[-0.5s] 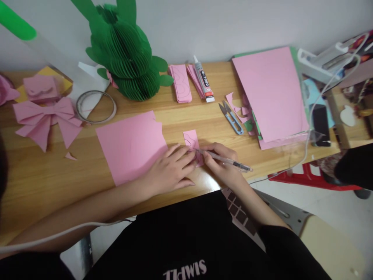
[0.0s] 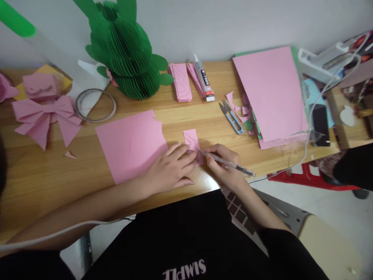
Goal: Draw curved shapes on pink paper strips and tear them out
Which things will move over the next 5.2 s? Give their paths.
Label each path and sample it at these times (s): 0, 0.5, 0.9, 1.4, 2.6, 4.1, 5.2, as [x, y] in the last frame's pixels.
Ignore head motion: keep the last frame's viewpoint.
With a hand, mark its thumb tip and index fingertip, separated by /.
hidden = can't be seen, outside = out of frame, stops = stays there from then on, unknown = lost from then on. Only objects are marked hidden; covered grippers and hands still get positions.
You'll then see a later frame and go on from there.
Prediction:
clear gel pen: [226, 162] [227, 163] [228, 167] [229, 170] stops
right hand: [207, 155]/[202, 154] [207, 156]/[203, 156] [209, 159]/[206, 159] [210, 162]/[206, 161] [210, 164]/[205, 164] [207, 165]/[202, 166] [202, 167]/[198, 166]

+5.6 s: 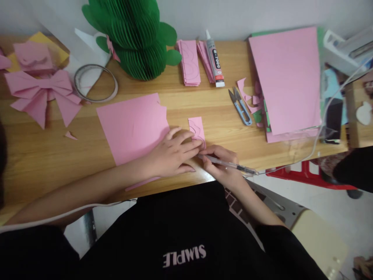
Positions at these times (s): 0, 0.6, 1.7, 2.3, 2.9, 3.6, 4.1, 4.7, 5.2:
clear gel pen: [228, 164] [228, 163] [218, 186] [219, 192] [224, 214] [209, 97] [205, 101] [184, 67] [186, 75]
small pink paper strip: [198, 134] [198, 134] [198, 134] [204, 148] [209, 172] [193, 58] [192, 60] [186, 47] [188, 52]
pink curved paper template: [199, 141] [198, 141] [179, 142] stops
left hand: [195, 168]/[201, 148] [195, 168]/[202, 148] [182, 159]/[182, 154] [160, 172]/[163, 168] [151, 182]/[157, 175] [145, 178]/[152, 170] [157, 172]/[151, 154] stops
right hand: [204, 158]/[199, 156] [204, 158]/[199, 156] [202, 174]/[200, 158] [210, 178]/[205, 174] [229, 197]/[219, 200] [201, 74]/[195, 83] [194, 97]/[195, 85] [187, 63]/[189, 51] [196, 71]/[189, 59]

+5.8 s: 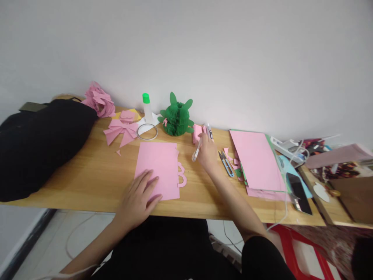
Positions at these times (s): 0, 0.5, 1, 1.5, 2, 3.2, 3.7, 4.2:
clear gel pen: [198, 149] [197, 182] [181, 154] [183, 162] [184, 161] [244, 140] [240, 146] [278, 159]
pink curved paper template: [182, 175] [190, 175] [191, 177] [191, 177] [191, 177] hidden hidden hidden
pink paper sheet with notched corner: [157, 170] [157, 170] [157, 170] [159, 176] [159, 176] [184, 186] [185, 196] [224, 131]
left hand: [159, 194]/[158, 179] [158, 191]/[155, 175] [155, 188]/[151, 164] [153, 199]/[152, 170] [152, 200]/[154, 171] unknown
right hand: [197, 142]/[195, 138] [190, 177]/[187, 170] [176, 149]/[173, 145] [181, 157]/[176, 152] [175, 154]/[177, 151] [217, 121]/[235, 114] [217, 131]/[227, 120] [236, 129]/[264, 123]

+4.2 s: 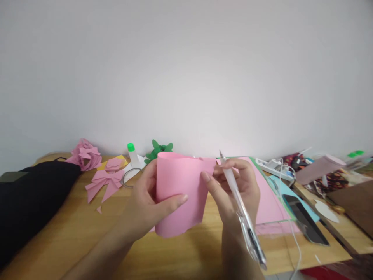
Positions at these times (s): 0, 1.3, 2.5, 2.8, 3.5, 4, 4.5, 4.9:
clear gel pen: [240, 207] [243, 210] [241, 212] [243, 210] [243, 209] [242, 210] [241, 210] [248, 209]
pink paper sheet with notched corner: [182, 193] [181, 196] [180, 205] [177, 212] [176, 215] [178, 213] [178, 208] [183, 208]
left hand: [185, 190]/[174, 162] [174, 182]/[163, 173] [170, 179]/[169, 176] [164, 173]/[163, 175] [157, 170]/[159, 174] [155, 169]/[155, 176] [178, 181]/[172, 175] [169, 178]/[168, 180]
right hand: [202, 178]/[221, 171] [212, 178]/[228, 182] [211, 180]/[227, 179] [213, 179]/[229, 180] [212, 180]/[230, 180] [212, 180]/[229, 179] [211, 182]/[229, 180] [217, 176]/[237, 176]

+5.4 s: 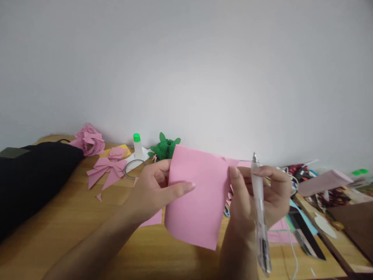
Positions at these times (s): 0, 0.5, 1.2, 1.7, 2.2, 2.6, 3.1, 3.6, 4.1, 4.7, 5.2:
clear gel pen: [260, 212] [266, 216] [264, 218] [289, 253] outside [288, 276] [227, 257] [267, 240] [229, 259] [252, 231] [250, 253]
pink paper sheet with notched corner: [198, 196] [200, 189] [200, 184] [205, 189] [212, 215] [187, 246] outside outside outside [193, 260] [188, 247]
left hand: [192, 183]/[191, 172] [179, 165]/[177, 169] [178, 163]/[175, 164] [170, 167]/[169, 170] [177, 183]/[179, 186] [191, 205]/[186, 207] [183, 242]/[181, 246] [178, 234]/[175, 239] [184, 232]/[183, 241] [166, 227]/[160, 239] [191, 224]/[186, 240]
right hand: [230, 171]/[254, 174] [238, 170]/[266, 177] [243, 174]/[271, 187] unknown

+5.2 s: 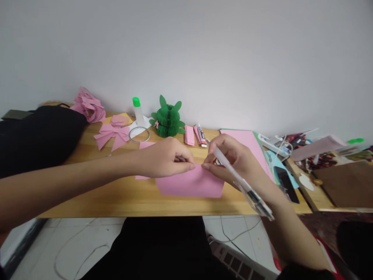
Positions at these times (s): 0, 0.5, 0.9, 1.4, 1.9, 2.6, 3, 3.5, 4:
clear gel pen: [241, 180] [246, 174] [229, 187] [212, 202] [214, 188] [223, 188] [225, 183] [232, 186] [228, 182]
pink paper sheet with notched corner: [190, 181] [198, 168] [189, 173] [185, 178] [186, 184] [191, 179] [192, 168] [186, 165] [192, 185]
right hand: [205, 167]/[212, 155] [223, 166]/[232, 161] [209, 171]/[217, 170] [192, 183]/[200, 176] [199, 173]/[203, 170] [200, 168]/[207, 164] [202, 162]/[211, 156] [208, 170]/[221, 164] [210, 169]/[218, 168]

